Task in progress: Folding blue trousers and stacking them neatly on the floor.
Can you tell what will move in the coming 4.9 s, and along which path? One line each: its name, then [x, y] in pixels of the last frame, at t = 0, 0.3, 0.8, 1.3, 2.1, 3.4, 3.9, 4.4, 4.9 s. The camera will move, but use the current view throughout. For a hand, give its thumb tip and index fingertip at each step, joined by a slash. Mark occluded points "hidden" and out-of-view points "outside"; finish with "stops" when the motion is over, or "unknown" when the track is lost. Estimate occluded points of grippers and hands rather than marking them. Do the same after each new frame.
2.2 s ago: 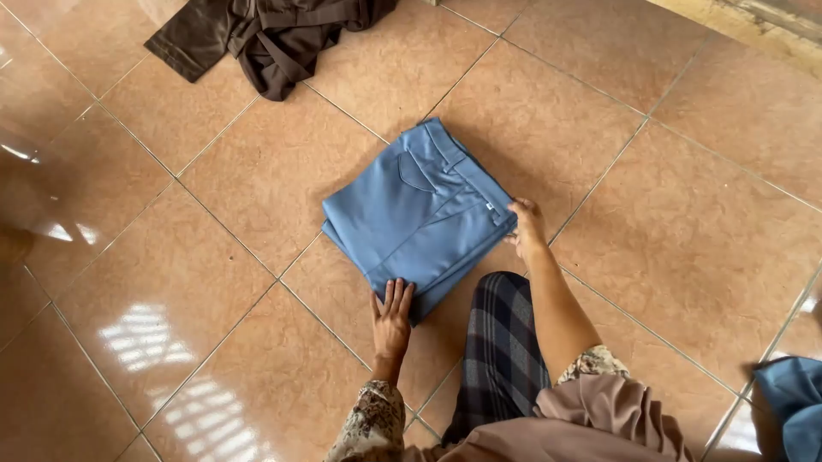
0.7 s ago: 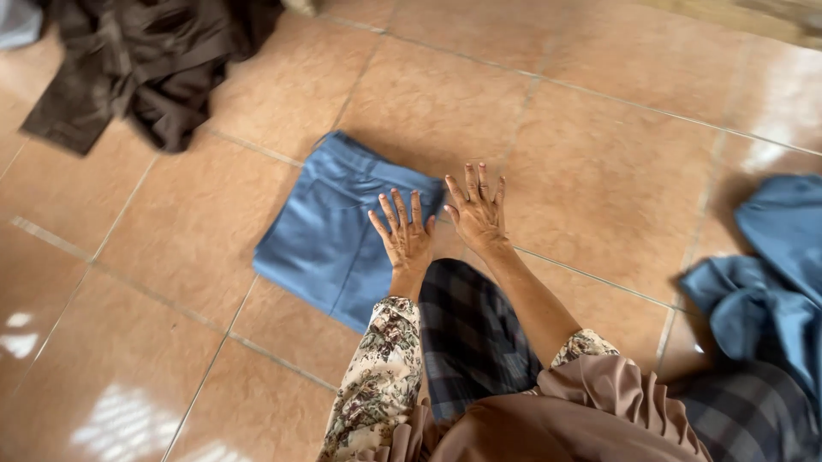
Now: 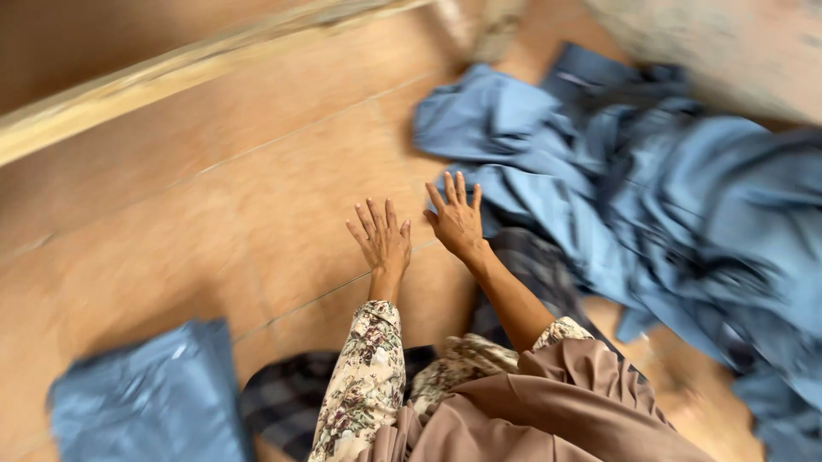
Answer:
blue trousers: [751, 193] [751, 193] outside outside [803, 217] [611, 277] [490, 252] [341, 255] [323, 253]
left hand: [409, 223]/[389, 203] [599, 213]/[594, 182] [708, 282]/[714, 229] [550, 166]/[548, 173] [516, 191]/[521, 175] [448, 265]/[444, 278] [316, 221]/[309, 227] [153, 304]/[141, 320] [296, 282]/[309, 292]
right hand: [428, 214]/[430, 184] [620, 209]/[645, 183] [808, 263]/[816, 239] [706, 129]/[719, 100] [748, 205]/[744, 213] [456, 296]/[452, 272] [416, 274]/[405, 243] [334, 305]/[311, 280] [318, 302]/[307, 290]

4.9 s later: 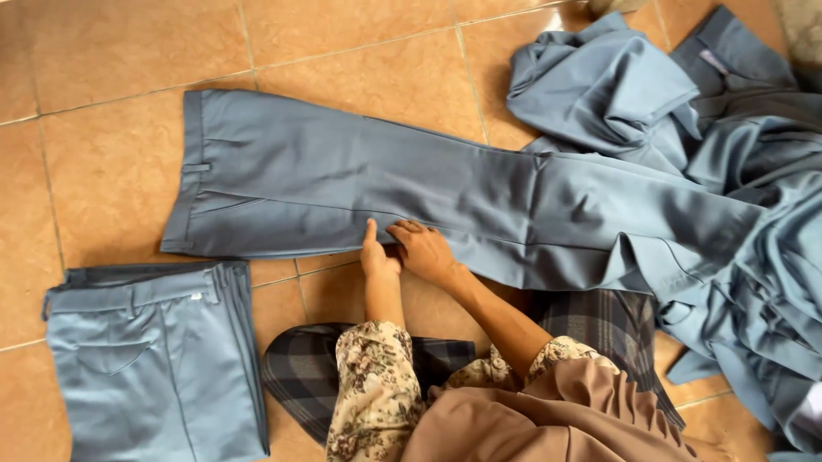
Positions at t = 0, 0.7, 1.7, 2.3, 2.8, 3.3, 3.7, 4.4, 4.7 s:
blue trousers: [430, 193] [390, 190] [399, 185] [409, 191] [454, 238] [392, 221] [387, 219] [473, 262] [453, 233]
left hand: [372, 215]/[375, 228] [255, 213]/[218, 240] [416, 221]/[386, 200] [421, 234]/[400, 209] [549, 326]/[537, 296] [440, 269]/[429, 275] [375, 266]/[338, 270] [525, 318]/[515, 303] [513, 314]/[503, 313]
right hand: [402, 247]/[390, 229] [487, 230]/[480, 221] [587, 164]/[592, 150] [558, 218]/[567, 202] [640, 220]/[641, 174] [551, 239]/[556, 218] [534, 255]/[547, 235] [581, 246]/[582, 199] [449, 277]/[449, 237]

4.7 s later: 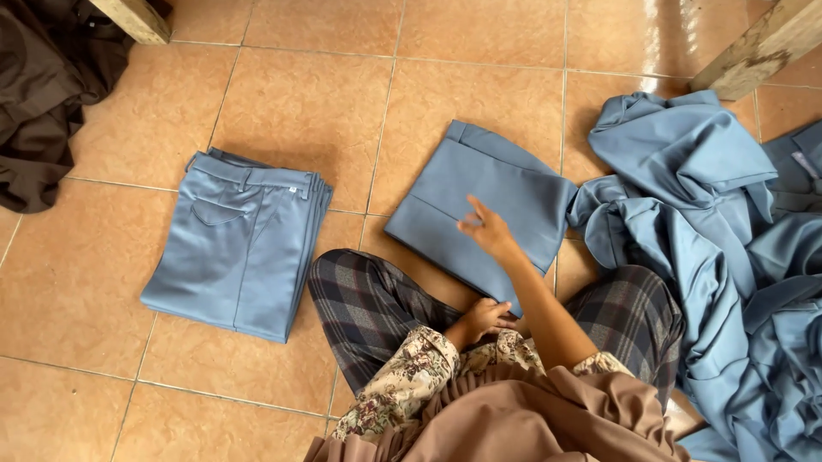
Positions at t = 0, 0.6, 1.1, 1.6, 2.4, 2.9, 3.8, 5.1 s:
blue trousers: [482, 212] [486, 214] [491, 203] [479, 178] [449, 195] [245, 248] [253, 249] [253, 249]
left hand: [509, 302]/[502, 305] [470, 292]/[475, 293] [488, 288]/[483, 285] [488, 267]/[481, 245] [371, 231]/[358, 206] [199, 320]/[174, 324] [234, 309]/[184, 310] [488, 199]/[471, 167]
right hand: [460, 223]/[473, 198] [424, 254]/[413, 221] [429, 200]/[431, 184] [562, 186]/[566, 180] [499, 152]/[501, 139] [300, 217]/[320, 204] [290, 228]/[287, 190] [514, 194]/[531, 166]

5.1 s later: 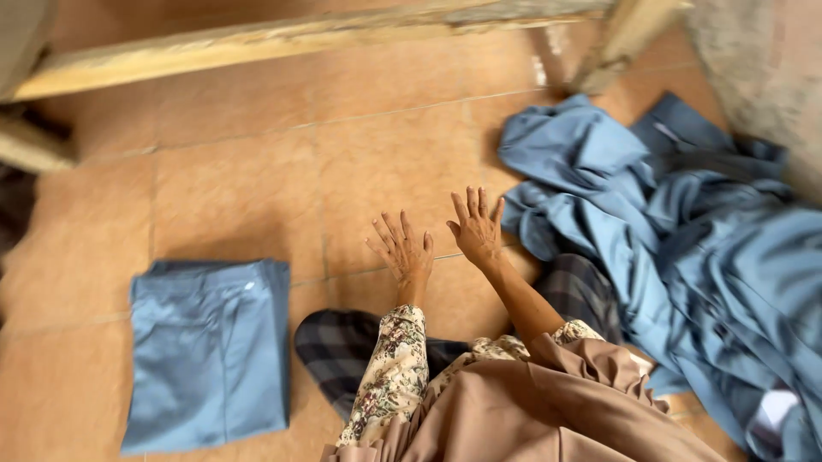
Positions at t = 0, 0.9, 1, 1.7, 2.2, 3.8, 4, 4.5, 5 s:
blue trousers: [751, 289] [751, 289] outside outside [783, 196] [459, 222] [452, 225] [433, 229] [411, 221]
left hand: [427, 236]/[401, 212] [729, 319]/[755, 291] [740, 322]/[762, 294] [755, 285]/[750, 276] [581, 187]/[576, 188] [349, 247]/[337, 275] [384, 238]/[380, 256] [337, 238]/[333, 259] [375, 243]/[366, 259]
right hand: [449, 225]/[455, 195] outside outside outside [685, 139]/[704, 111] [418, 246]/[417, 242] [431, 251]/[427, 246] [631, 260]/[639, 259] [584, 241]/[598, 241]

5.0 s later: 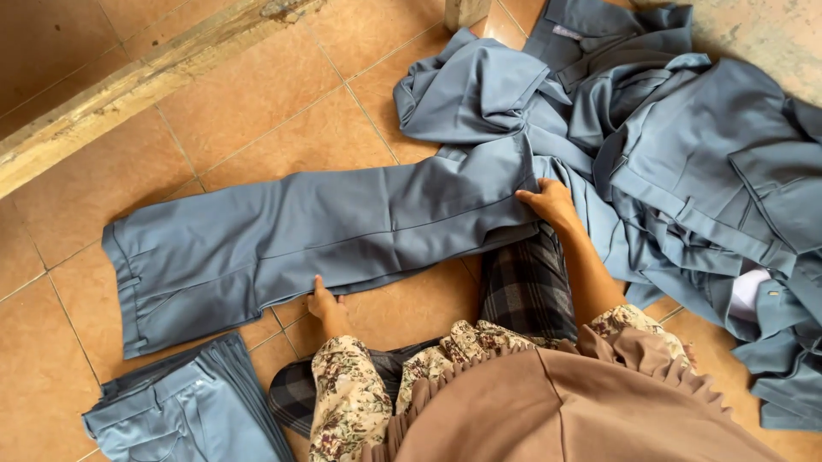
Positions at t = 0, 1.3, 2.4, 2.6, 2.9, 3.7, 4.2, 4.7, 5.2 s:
blue trousers: [340, 237] [348, 230] [363, 227] [360, 225] [317, 231] [297, 251] [347, 256] [359, 257] [358, 258]
left hand: [315, 271]/[315, 288] [322, 265]/[338, 264] [379, 270]/[388, 277] [428, 262]/[416, 233] [467, 272]/[451, 248] [368, 295]/[326, 272] [459, 299]/[457, 301] [315, 318]/[300, 320] [330, 327]/[311, 330]
right hand: [520, 195]/[534, 187] [554, 210]/[554, 211] [564, 177]/[572, 169] [556, 140]/[561, 125] [396, 148]/[391, 109] [427, 221]/[430, 213] [298, 300]/[305, 263] [409, 304]/[400, 276] [409, 313]/[401, 276]

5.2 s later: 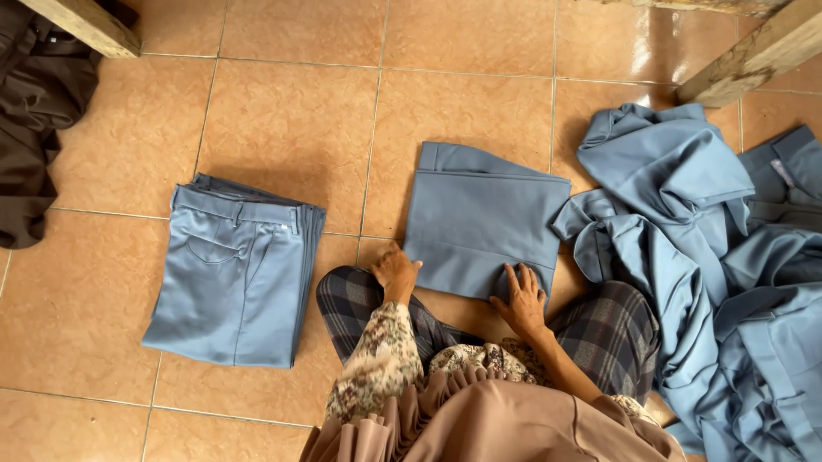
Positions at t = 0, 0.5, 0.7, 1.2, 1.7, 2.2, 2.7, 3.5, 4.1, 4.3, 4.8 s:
blue trousers: [484, 225] [467, 221] [453, 200] [483, 215] [471, 231] [224, 235] [239, 293] [243, 265] [243, 265] [243, 265] hidden
left hand: [416, 262]/[398, 252] [429, 242]/[414, 235] [463, 207]/[446, 191] [442, 252]/[426, 267] [439, 250]/[422, 234] [182, 335]/[150, 316] [236, 365]/[220, 373] [277, 283]/[238, 276] [489, 234]/[475, 205] [578, 269]/[583, 236] [731, 409]/[783, 404]
right hand: [492, 300]/[508, 265] [495, 301]/[498, 259] [474, 283]/[472, 280] [488, 280]/[482, 275] [542, 219]/[538, 224] [303, 162]/[323, 139] [286, 257]/[306, 233] [300, 262]/[282, 235] [508, 233]/[525, 205] [597, 272]/[629, 251] [786, 456]/outside

